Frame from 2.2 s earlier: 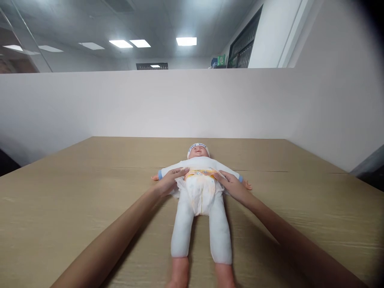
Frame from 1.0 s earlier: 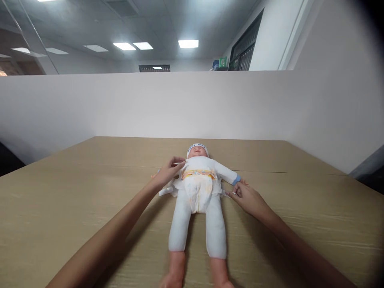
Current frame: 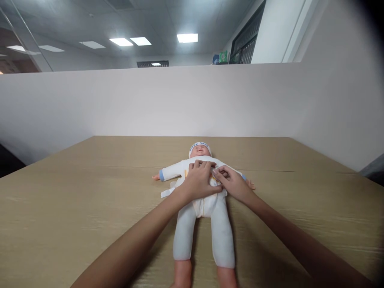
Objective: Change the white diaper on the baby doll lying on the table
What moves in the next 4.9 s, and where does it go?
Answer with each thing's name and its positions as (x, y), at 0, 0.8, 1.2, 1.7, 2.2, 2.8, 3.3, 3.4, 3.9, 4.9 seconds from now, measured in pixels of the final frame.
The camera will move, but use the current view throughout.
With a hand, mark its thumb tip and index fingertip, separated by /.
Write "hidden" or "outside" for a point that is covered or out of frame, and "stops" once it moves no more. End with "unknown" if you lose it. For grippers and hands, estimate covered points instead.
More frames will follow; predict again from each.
left hand: (221, 186)/(218, 170) (178, 184)/(177, 181) (174, 191)/(164, 194) (183, 172)/(177, 182) (185, 172)/(185, 173) (183, 190)/(187, 199) (200, 209)/(190, 214) (202, 212)/(190, 215) (198, 212)/(194, 215) (198, 207)/(185, 200)
right hand: (213, 172)/(214, 176) (212, 187)/(205, 177) (183, 180)/(192, 180) (182, 185)/(191, 181) (187, 172)/(194, 178) (197, 193)/(201, 191) (211, 214)/(213, 216) (211, 216)/(214, 220) (211, 224)/(207, 217) (215, 210)/(223, 205)

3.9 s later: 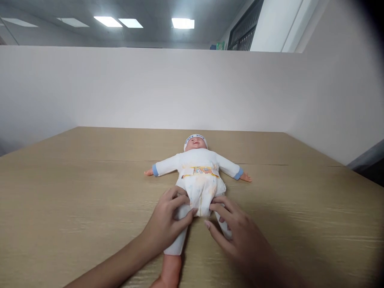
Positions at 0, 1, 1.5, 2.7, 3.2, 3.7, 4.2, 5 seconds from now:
left hand: (196, 210)/(191, 213) (196, 205)/(182, 197) unknown
right hand: (210, 221)/(206, 214) (214, 207)/(222, 201) (213, 210)/(216, 212) (214, 205)/(215, 211) (215, 204)/(217, 209) (216, 204)/(219, 208) (221, 195)/(225, 200) (233, 183)/(232, 178)

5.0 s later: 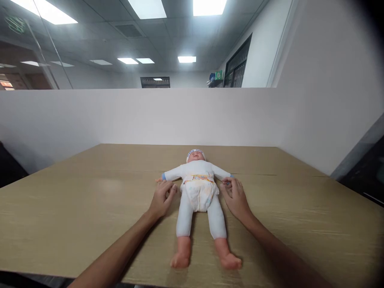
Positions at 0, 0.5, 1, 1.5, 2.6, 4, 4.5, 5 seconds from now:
baby doll in white outfit: (199, 187) (199, 188) (198, 190) (214, 254) outside outside outside outside
white diaper with orange print: (199, 194) (199, 195) (199, 196) (220, 270) outside hidden hidden outside
left hand: (177, 186)/(176, 194) (180, 177)/(178, 168) (179, 180)/(177, 174) (176, 237)/(171, 230) outside outside unknown
right hand: (223, 185)/(223, 182) (219, 177)/(219, 168) (218, 181)/(220, 176) (230, 219)/(226, 215) outside unknown

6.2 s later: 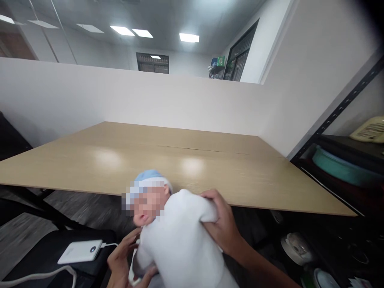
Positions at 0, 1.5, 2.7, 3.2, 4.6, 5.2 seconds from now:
baby doll in white outfit: (187, 248) (194, 163) (191, 151) stops
white diaper with orange print: hidden hidden hidden (195, 207) (205, 237) (194, 215)
left hand: (151, 257)/(144, 233) (177, 157)/(173, 154) (174, 145)/(173, 142) (168, 149)/(169, 153) (203, 237)/(205, 230) (190, 220)/(190, 213)
right hand: (205, 219)/(200, 200) (212, 160)/(212, 157) (210, 150)/(212, 145) (212, 154)/(216, 159) (217, 237)/(210, 230) (202, 221)/(202, 218)

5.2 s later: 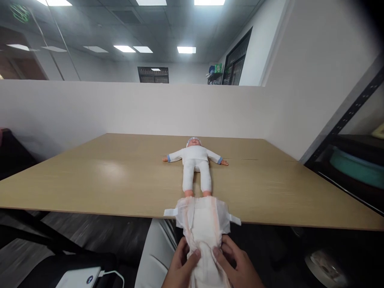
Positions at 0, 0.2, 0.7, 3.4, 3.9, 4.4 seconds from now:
baby doll in white outfit: (196, 160) (196, 160) (196, 160) (194, 150) (195, 156) (194, 157)
white diaper with orange print: (203, 240) (202, 241) (201, 241) hidden (195, 176) (195, 176)
left hand: (199, 248)/(199, 236) (198, 250)/(198, 242) (195, 262)/(195, 251) (202, 164)/(206, 157) (180, 181)/(188, 175) (178, 182)/(189, 176)
right hand: (214, 249)/(213, 242) (222, 243)/(226, 240) (194, 230)/(188, 209) unknown

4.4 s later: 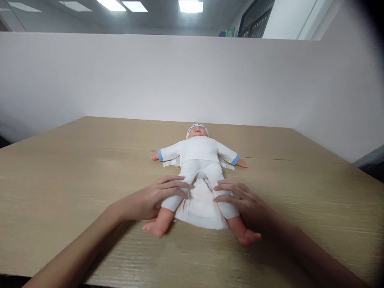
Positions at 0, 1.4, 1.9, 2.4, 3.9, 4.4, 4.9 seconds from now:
white diaper with orange print: (200, 200) (200, 161) (201, 173) (202, 173) (203, 178) (203, 176) (200, 175)
left hand: (170, 208)/(190, 200) (196, 144)/(193, 147) (192, 153)/(188, 160) (185, 157)/(187, 154) (221, 171)/(219, 147) (203, 161)/(204, 150) (174, 173)/(168, 173)
right hand: (229, 204)/(216, 203) (217, 144)/(216, 150) (215, 152)/(215, 158) (229, 171)/(225, 165) (211, 156)/(213, 160) (219, 176)/(212, 159) (202, 166)/(201, 166)

